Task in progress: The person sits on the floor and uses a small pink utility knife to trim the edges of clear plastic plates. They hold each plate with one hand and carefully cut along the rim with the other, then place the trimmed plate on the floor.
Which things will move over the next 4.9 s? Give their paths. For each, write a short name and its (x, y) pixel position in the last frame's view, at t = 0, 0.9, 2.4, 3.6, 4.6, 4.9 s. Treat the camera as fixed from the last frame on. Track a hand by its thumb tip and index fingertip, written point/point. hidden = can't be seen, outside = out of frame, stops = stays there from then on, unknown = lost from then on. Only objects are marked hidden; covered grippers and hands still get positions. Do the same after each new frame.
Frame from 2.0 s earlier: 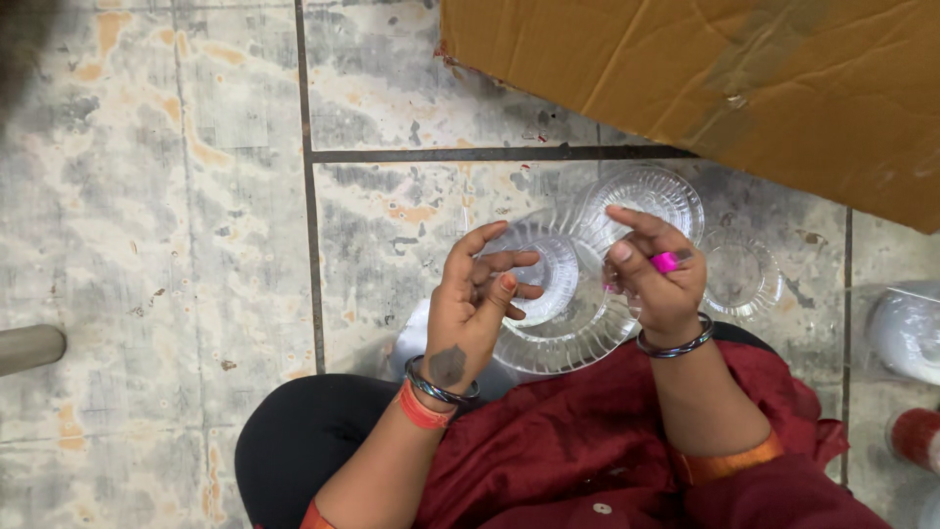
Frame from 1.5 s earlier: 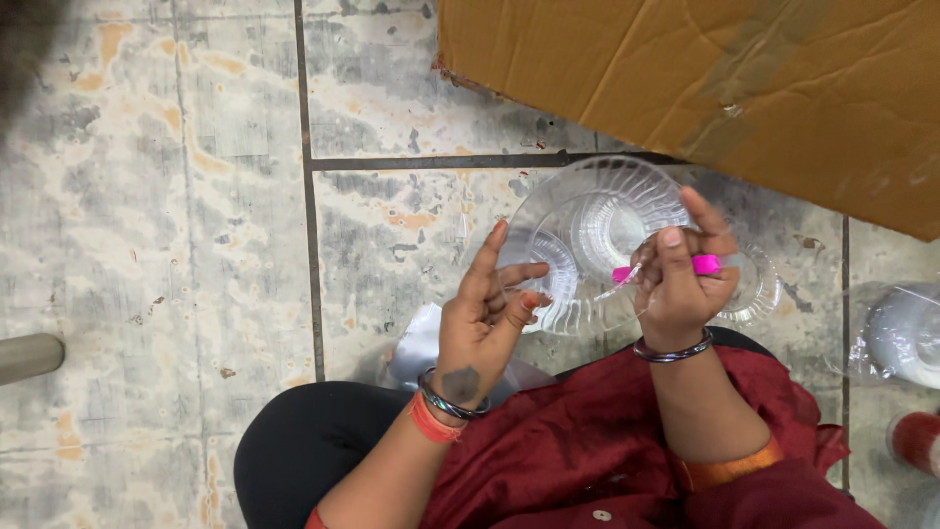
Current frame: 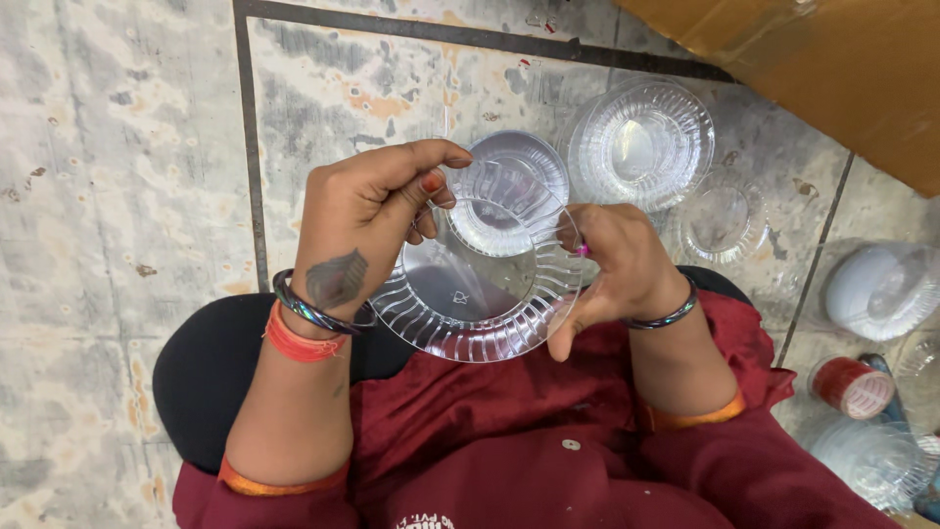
pink utility knife: (583, 250) (585, 240) (557, 228) (674, 171) (724, 108) (659, 145)
clear plastic plate: (477, 262) (474, 219) (474, 144) (545, 196) (638, 134) (637, 146)
clear plastic plate: (507, 193) (507, 193) (507, 193) (507, 193) (506, 187) (553, 171)
left hand: (434, 175)/(462, 157) (404, 135)/(423, 120) (366, 132)/(371, 107) (481, 170)/(483, 138) (444, 152)/(440, 144) (480, 166)/(474, 155)
right hand: (558, 361)/(576, 241) (556, 286)/(573, 215) (531, 249)/(553, 213) (651, 151)/(635, 133) (684, 97)/(707, 91) (627, 137)/(629, 104)

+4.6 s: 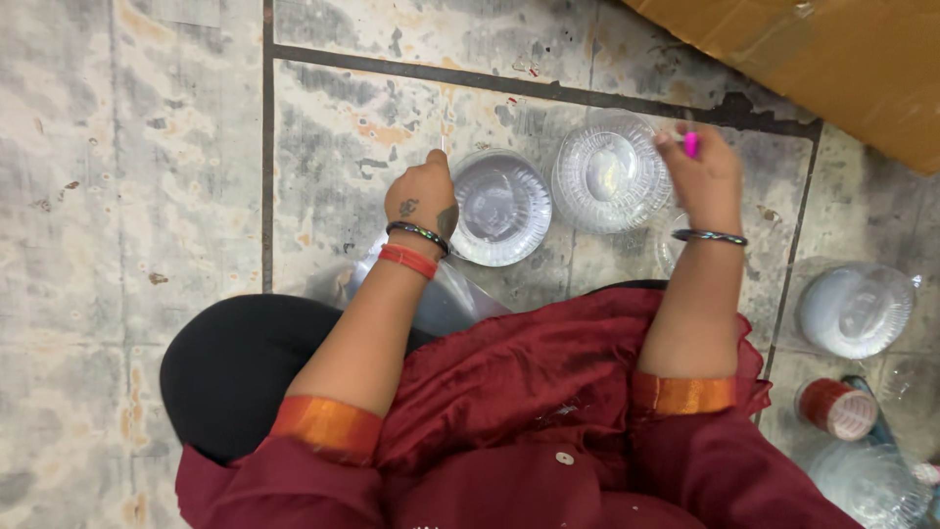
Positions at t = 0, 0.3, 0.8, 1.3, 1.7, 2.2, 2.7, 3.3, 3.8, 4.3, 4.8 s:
pink utility knife: (690, 144) (632, 170) (664, 209) (630, 213) (596, 217) (576, 207) (539, 189) (691, 141) (669, 139) (568, 190) (603, 214)
clear plastic plate: (498, 210) (537, 186) (539, 217) (509, 223) (506, 174) (486, 215) (463, 126) (617, 156) (602, 165) (617, 172) (617, 172)
clear plastic plate: hidden (495, 210) (495, 210) (495, 210) (495, 210) (495, 210) (495, 210) (495, 210) (495, 212) (532, 209) (535, 192)
left hand: (441, 181)/(438, 174) (473, 185)/(468, 175) (475, 195)/(494, 183) (454, 182)/(451, 141) (438, 168)/(417, 129) (434, 166)/(433, 132) (408, 133)/(381, 96) (462, 190)/(427, 152) (433, 166)/(428, 164) (435, 174)/(449, 157) (448, 195)/(438, 148)
right hand: (655, 134)/(675, 130) (603, 163)/(604, 137) (639, 183)/(635, 153) (586, 199)/(592, 144) (560, 201)/(578, 145) (539, 190)/(543, 156) (516, 182)/(544, 122) (675, 123)/(677, 119) (640, 125)/(672, 108) (533, 183)/(535, 141) (566, 188)/(573, 147)

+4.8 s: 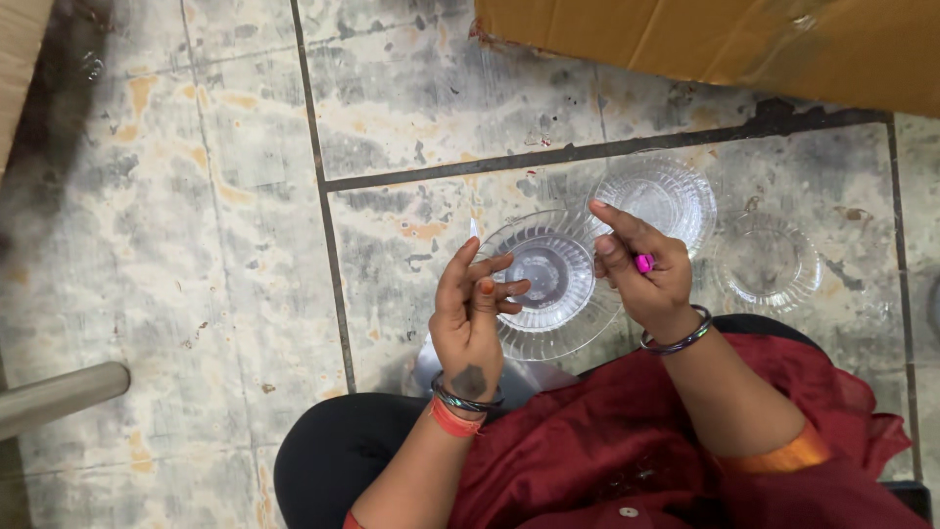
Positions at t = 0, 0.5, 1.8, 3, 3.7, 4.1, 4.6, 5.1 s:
pink utility knife: (643, 263) (647, 269) (662, 251) (605, 334) (606, 325) (607, 331) (600, 311) (602, 321)
clear plastic plate: (548, 285) (528, 275) (547, 250) (524, 365) (519, 351) (516, 341) (512, 326) (506, 310)
left hand: (484, 281)/(469, 240) (459, 276)/(436, 246) (481, 275)/(454, 229) (473, 310)/(496, 274) (473, 294)/(480, 264) (462, 285)/(465, 255) (455, 277)/(456, 248) (442, 270)/(440, 241)
right hand: (599, 244)/(596, 206) (598, 258)/(597, 211) (620, 237)/(620, 193) (630, 457)/(579, 319) (615, 422)/(600, 310) (604, 396)/(601, 309) (594, 409)/(595, 295) (582, 373)/(598, 299)

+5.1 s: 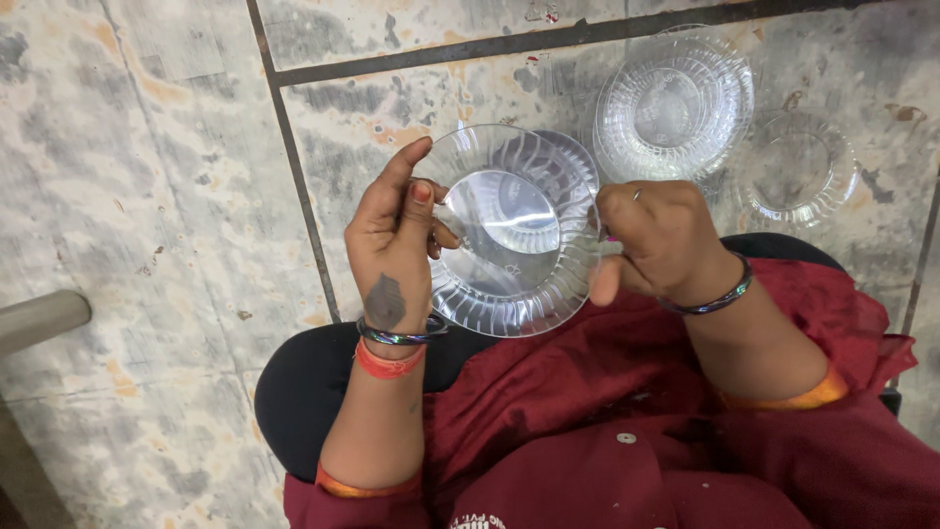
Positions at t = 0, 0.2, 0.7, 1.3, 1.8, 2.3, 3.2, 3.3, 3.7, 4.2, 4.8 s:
pink utility knife: (609, 241) (584, 255) (622, 198) (625, 153) (628, 122) (671, 102) (739, 47) (714, 67) (695, 71) (704, 75) (717, 81)
clear plastic plate: (501, 231) (489, 207) (498, 213) (507, 212) (512, 127) (574, 117) (658, 91) (649, 105) (665, 109) stops
clear plastic plate: (536, 191) (536, 191) (536, 191) (536, 191) (536, 191) (536, 191) (536, 191) (536, 191) (536, 191) (533, 180) (604, 137)
left hand: (425, 183)/(421, 146) (404, 175)/(396, 135) (409, 181)/(399, 139) (413, 182)/(408, 145) (441, 138)/(425, 112) (522, 158)/(515, 136) (490, 159)/(469, 135) (473, 152)/(468, 138) (496, 168)/(466, 142) (498, 124)/(494, 116) (556, 143)/(544, 100)
right hand: (584, 299)/(606, 215) (566, 295)/(602, 240) (596, 316)/(623, 181) (578, 273)/(600, 194) (590, 124)/(596, 74) (645, 77)/(650, 61) (716, 51)/(722, 25) (686, 66)/(706, 41) (661, 69)/(680, 35) (564, 94)/(559, 59) (672, 72)/(664, 22)

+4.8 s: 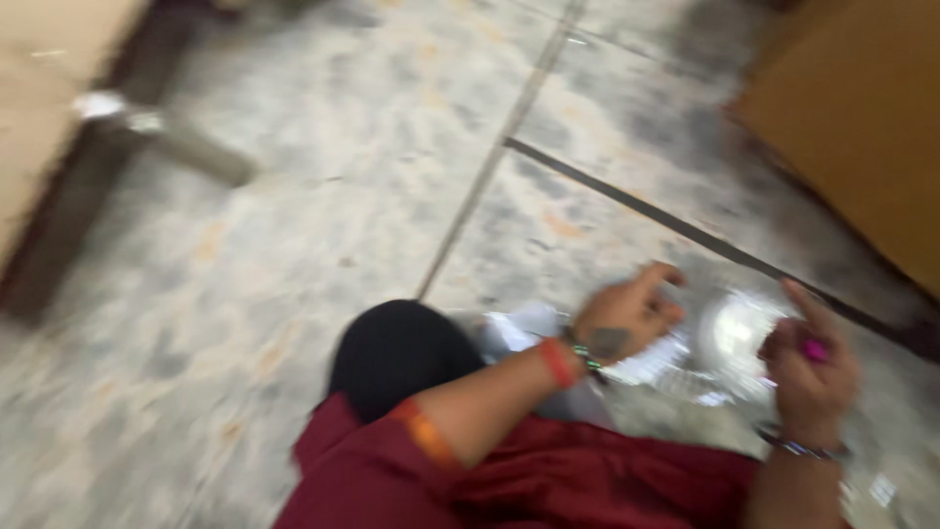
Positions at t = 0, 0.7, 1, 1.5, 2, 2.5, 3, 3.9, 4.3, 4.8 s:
pink utility knife: (812, 350) (776, 399) (781, 407) (805, 435) (825, 419) (800, 393) (746, 406) (848, 378) (781, 359) (785, 396)
clear plastic plate: (715, 331) (705, 327) (688, 338) (702, 354) (722, 347) (672, 369) (649, 287) (745, 337) (774, 340) (774, 340)
clear plastic plate: hidden (654, 327) (654, 327) (654, 327) (654, 327) (654, 327) (654, 327) (614, 334) (668, 326) (676, 348)
left hand: (672, 311)/(678, 279) (634, 287)/(632, 258) (638, 293)/(640, 260) (641, 308)/(643, 280) (657, 332)/(656, 297) (652, 323)/(651, 275) (600, 266)/(577, 222) (579, 303)/(566, 279) (611, 290)/(607, 282) (631, 314)/(625, 270)
right hand: (780, 323)/(792, 288) (748, 357)/(795, 321) (752, 364)/(794, 330) (789, 385)/(812, 402) (827, 374)/(843, 388) (780, 352)/(775, 349) (692, 375)/(750, 325) (819, 359)/(849, 352) (749, 335)/(772, 306) (743, 355)/(764, 319)

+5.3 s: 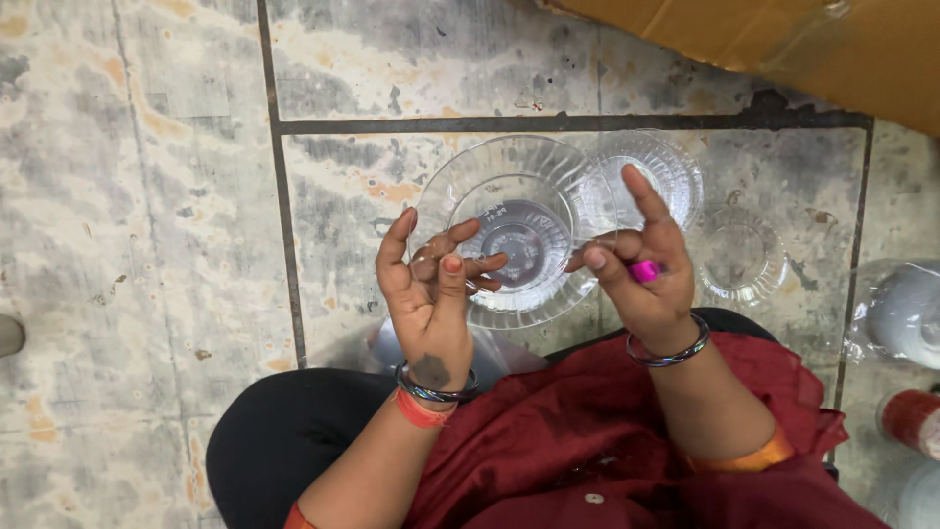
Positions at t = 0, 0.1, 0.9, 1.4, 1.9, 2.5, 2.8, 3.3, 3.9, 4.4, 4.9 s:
pink utility knife: (643, 272) (656, 263) (730, 158) (655, 220) (691, 252) (611, 293) (647, 279) (617, 285) (638, 261) (610, 288) (601, 301)
clear plastic plate: (515, 231) (520, 231) (633, 183) (636, 193) stops
clear plastic plate: (519, 256) (519, 256) (511, 249) (536, 246) (566, 298) (485, 223) (514, 284) (470, 245) (490, 257) (491, 308) (500, 315)
left hand: (452, 257)/(409, 212) (457, 258)/(415, 210) (473, 239)/(451, 224) (463, 248)/(467, 222) (516, 290)/(509, 248) (441, 251)/(403, 212) (447, 257)/(442, 224) (389, 250)/(366, 221) (418, 244)/(382, 201) (425, 261)/(413, 208) (438, 269)/(431, 217)
right hand: (593, 253)/(628, 177) (602, 245)/(642, 172) (697, 153)/(719, 139) (620, 199)/(608, 176) (648, 225)/(633, 213) (566, 273)/(600, 199) (595, 253)/(599, 238) (563, 276)/(575, 211) (618, 264)/(601, 221) (600, 377)/(586, 281) (591, 426)/(581, 275)

